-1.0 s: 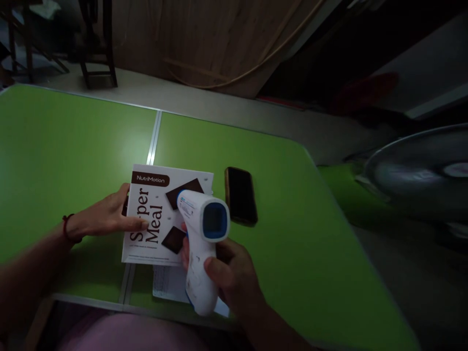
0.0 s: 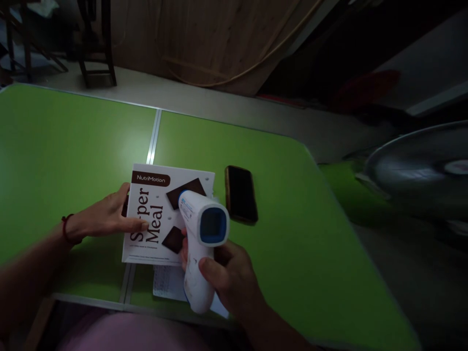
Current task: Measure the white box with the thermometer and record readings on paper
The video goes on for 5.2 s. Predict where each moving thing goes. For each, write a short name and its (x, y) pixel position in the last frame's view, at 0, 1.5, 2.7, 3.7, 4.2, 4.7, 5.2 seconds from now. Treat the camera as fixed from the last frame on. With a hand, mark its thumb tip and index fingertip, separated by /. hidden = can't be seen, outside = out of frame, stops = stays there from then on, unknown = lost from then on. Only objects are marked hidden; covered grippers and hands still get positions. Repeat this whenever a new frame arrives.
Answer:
white Super Meal box: (167, 214) (170, 213) (128, 149) stops
white and blue infrared thermometer: (202, 244) (226, 238) (224, 216) stops
black pen: (202, 274) (202, 274) (199, 240) (224, 237) stops
left hand: (152, 226)/(148, 203) (153, 224)/(157, 204) (175, 242)/(171, 232) (173, 280)/(183, 242) stops
right hand: (190, 256)/(179, 246) (216, 238)/(212, 233) (198, 234)/(185, 223) (194, 222)/(193, 220) stops

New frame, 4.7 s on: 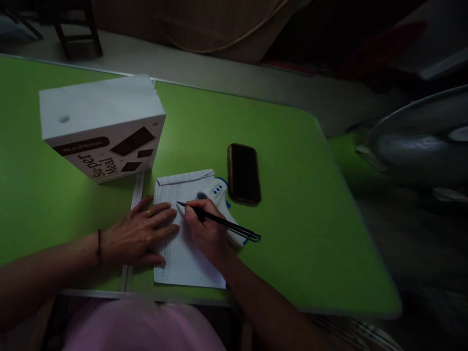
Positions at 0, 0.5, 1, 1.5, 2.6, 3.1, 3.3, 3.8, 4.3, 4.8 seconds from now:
white Super Meal box: (105, 129) (105, 129) (105, 129) (105, 129) (105, 129) (105, 129) (105, 129) (104, 133) (155, 205) (152, 205)
black pen: (219, 221) (218, 221) (221, 220) (222, 220) (222, 220) (211, 239) (197, 241) (185, 279) stops
right hand: (188, 207)/(186, 207) (187, 208)/(187, 208) (189, 206)/(188, 206) (190, 207)/(189, 208) (192, 206)/(190, 207) (195, 216)/(180, 210) (204, 223)/(182, 213) (186, 256)/(178, 227) (195, 242)/(182, 225) (209, 210)/(216, 205)

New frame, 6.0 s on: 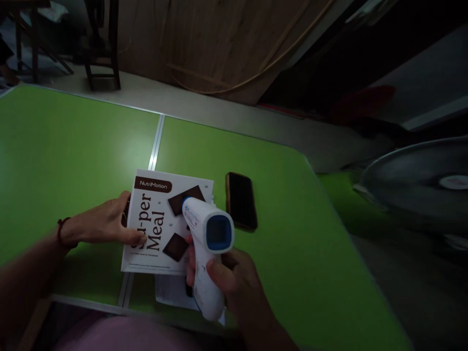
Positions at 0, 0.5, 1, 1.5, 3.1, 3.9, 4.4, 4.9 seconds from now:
white Super Meal box: (167, 222) (168, 223) (169, 223) (168, 224) (132, 151) stops
white and blue infrared thermometer: (208, 252) (211, 249) (211, 250) (216, 252) (226, 218) stops
black pen: (189, 289) (189, 289) (189, 289) (189, 289) (201, 252) (224, 255) (224, 247) (224, 246)
left hand: (150, 242)/(147, 212) (149, 242)/(148, 210) (149, 242)/(147, 210) (149, 242)/(147, 212) (146, 202)/(138, 201) (177, 271)/(182, 242) stops
right hand: (197, 258)/(192, 265) (200, 254)/(185, 242) (199, 255)/(185, 250) (213, 259)/(189, 244) (204, 233)/(190, 224) (192, 235)/(192, 230) (197, 228)/(193, 230) (196, 230)/(193, 231)

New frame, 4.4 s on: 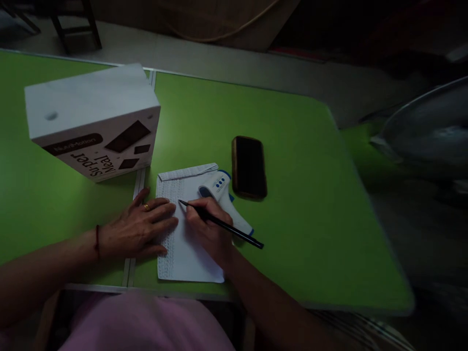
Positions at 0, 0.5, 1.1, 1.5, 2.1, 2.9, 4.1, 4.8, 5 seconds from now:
black pen: (221, 224) (220, 224) (221, 224) (223, 223) (223, 223) (226, 223) (226, 223) (199, 235) (195, 233)
left hand: (172, 252)/(176, 223) (172, 251)/(176, 223) (170, 251)/(176, 223) (171, 251)/(176, 223) (171, 251)/(177, 223) (169, 251)/(177, 222) (168, 250)/(176, 222) (158, 232)/(165, 214) (93, 168)/(60, 105)
right hand: (191, 207)/(187, 208) (190, 208)/(187, 210) (191, 208)/(189, 209) (191, 207)/(189, 209) (193, 207)/(191, 210) (194, 207)/(193, 208) (194, 206)/(193, 207) (206, 217)/(186, 210) (190, 229)/(183, 217)

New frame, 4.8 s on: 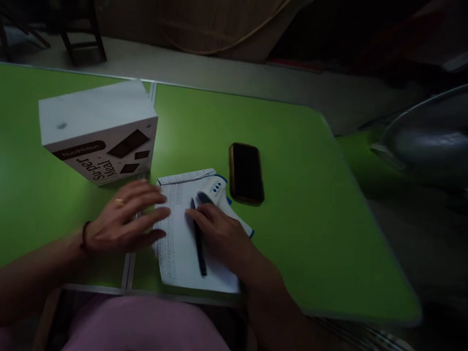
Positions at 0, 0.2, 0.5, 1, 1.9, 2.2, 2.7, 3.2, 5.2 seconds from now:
white Super Meal box: (102, 133) (102, 133) (100, 134) (160, 212) (156, 220) (156, 219) (154, 218) (154, 217) (98, 137)
white and blue infrared thermometer: (220, 200) (220, 200) (220, 200) (220, 200) (205, 246) (199, 246) (198, 244) (197, 245) (221, 201)
black pen: (198, 238) (194, 237) (194, 237) (194, 237) hidden hidden hidden hidden (193, 223)
left hand: (157, 234)/(164, 216) (97, 171)/(70, 115) (108, 176)/(99, 152) (136, 231)/(150, 208) (133, 239)/(138, 212) (136, 239)/(137, 209) (136, 238)/(137, 210) (136, 237)/(136, 207) (159, 224)/(163, 213)
right hand: (205, 220)/(185, 213) (190, 232)/(183, 220) (186, 246)/(181, 224) (202, 240)/(189, 224) (203, 254)/(182, 255) (189, 253)/(176, 247) (185, 245)/(179, 251) (186, 245)/(186, 254) (198, 222)/(179, 206)

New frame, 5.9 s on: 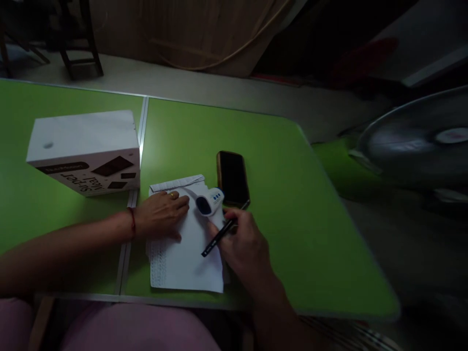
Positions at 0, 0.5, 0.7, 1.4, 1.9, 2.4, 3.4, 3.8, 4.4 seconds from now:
black pen: (224, 229) (220, 227) (278, 266) (217, 231) (212, 231) (212, 232) (214, 230) (213, 231) (217, 230)
left hand: (181, 240)/(183, 213) (173, 240)/(184, 204) (168, 268)/(173, 228) (170, 277)/(175, 231) stops
right hand: (213, 221)/(227, 219) (210, 219)/(217, 213) (226, 231)/(211, 210) (184, 217)/(183, 219) (182, 218)/(181, 220) (182, 218)/(182, 220) (183, 217)/(183, 220) (183, 217)/(183, 220) (186, 216)/(186, 219)

